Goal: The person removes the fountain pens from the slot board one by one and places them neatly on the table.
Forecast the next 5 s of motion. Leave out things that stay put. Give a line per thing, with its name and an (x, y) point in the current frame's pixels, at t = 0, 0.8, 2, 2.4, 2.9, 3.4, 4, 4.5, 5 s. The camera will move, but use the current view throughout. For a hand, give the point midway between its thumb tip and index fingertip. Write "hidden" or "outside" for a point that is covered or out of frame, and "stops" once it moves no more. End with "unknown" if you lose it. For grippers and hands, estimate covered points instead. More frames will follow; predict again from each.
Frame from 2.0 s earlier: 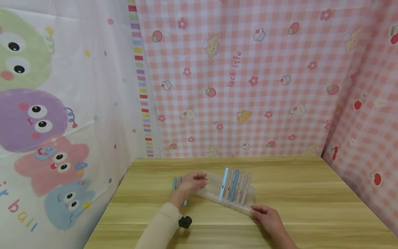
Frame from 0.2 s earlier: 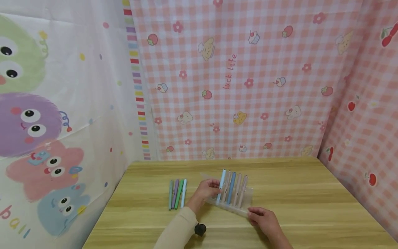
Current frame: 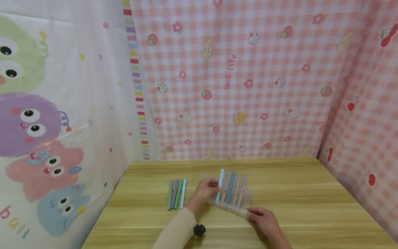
light blue fountain pen: (220, 185) (204, 172) (173, 177) (163, 182) (161, 190) (163, 192) stops
left hand: (219, 183) (203, 169) (173, 176) (164, 181) (163, 187) (164, 189) (165, 190) (165, 189) (164, 183)

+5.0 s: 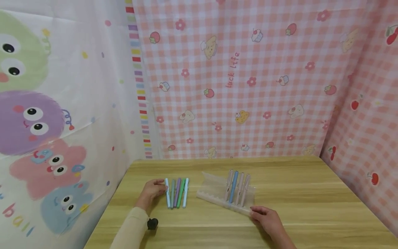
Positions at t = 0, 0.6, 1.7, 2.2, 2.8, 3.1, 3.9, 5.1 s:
left hand: (167, 182) (166, 181) (165, 182) (177, 174) (201, 175) (212, 179) (225, 186) (226, 184)

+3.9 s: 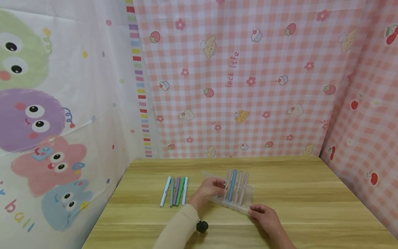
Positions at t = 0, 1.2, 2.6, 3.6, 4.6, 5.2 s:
pale pink fountain pen: (228, 185) (227, 183) (182, 174) (159, 185) (159, 189) (162, 191)
left hand: (223, 185) (225, 183) (183, 170) (161, 182) (161, 186) (161, 186)

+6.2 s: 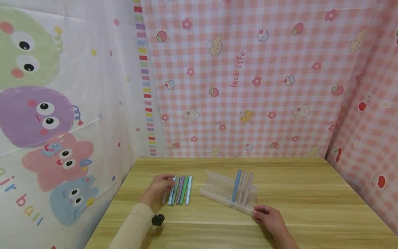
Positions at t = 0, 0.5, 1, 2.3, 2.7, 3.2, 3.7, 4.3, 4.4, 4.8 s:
darker blue fountain pen: (237, 185) (237, 185) (237, 185) (236, 186) (237, 186) (235, 183) (225, 175) (204, 171) (201, 171) (188, 173)
left hand: (175, 178) (192, 177) (214, 179) (233, 187) (234, 187) (233, 182) (224, 175) (203, 170) (200, 171) (188, 173)

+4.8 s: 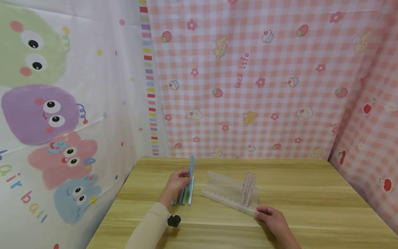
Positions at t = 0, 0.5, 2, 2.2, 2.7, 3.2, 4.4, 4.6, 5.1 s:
darker blue fountain pen: (191, 173) (174, 177) (162, 189) (163, 189) (166, 190) stops
left hand: (191, 174) (174, 176) (163, 187) (164, 187) (163, 186) (168, 181) (220, 183) (228, 185) (239, 189)

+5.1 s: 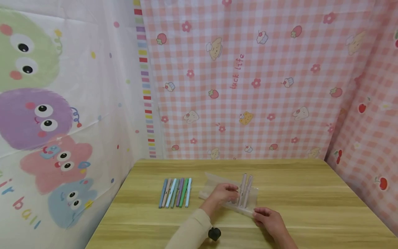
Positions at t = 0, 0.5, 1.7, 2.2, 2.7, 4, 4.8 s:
pale pink fountain pen: (242, 190) (242, 190) (227, 176) (207, 171) (195, 171) (156, 183) (156, 191)
left hand: (236, 190) (240, 190) (226, 175) (206, 169) (195, 168) (158, 181) (158, 187)

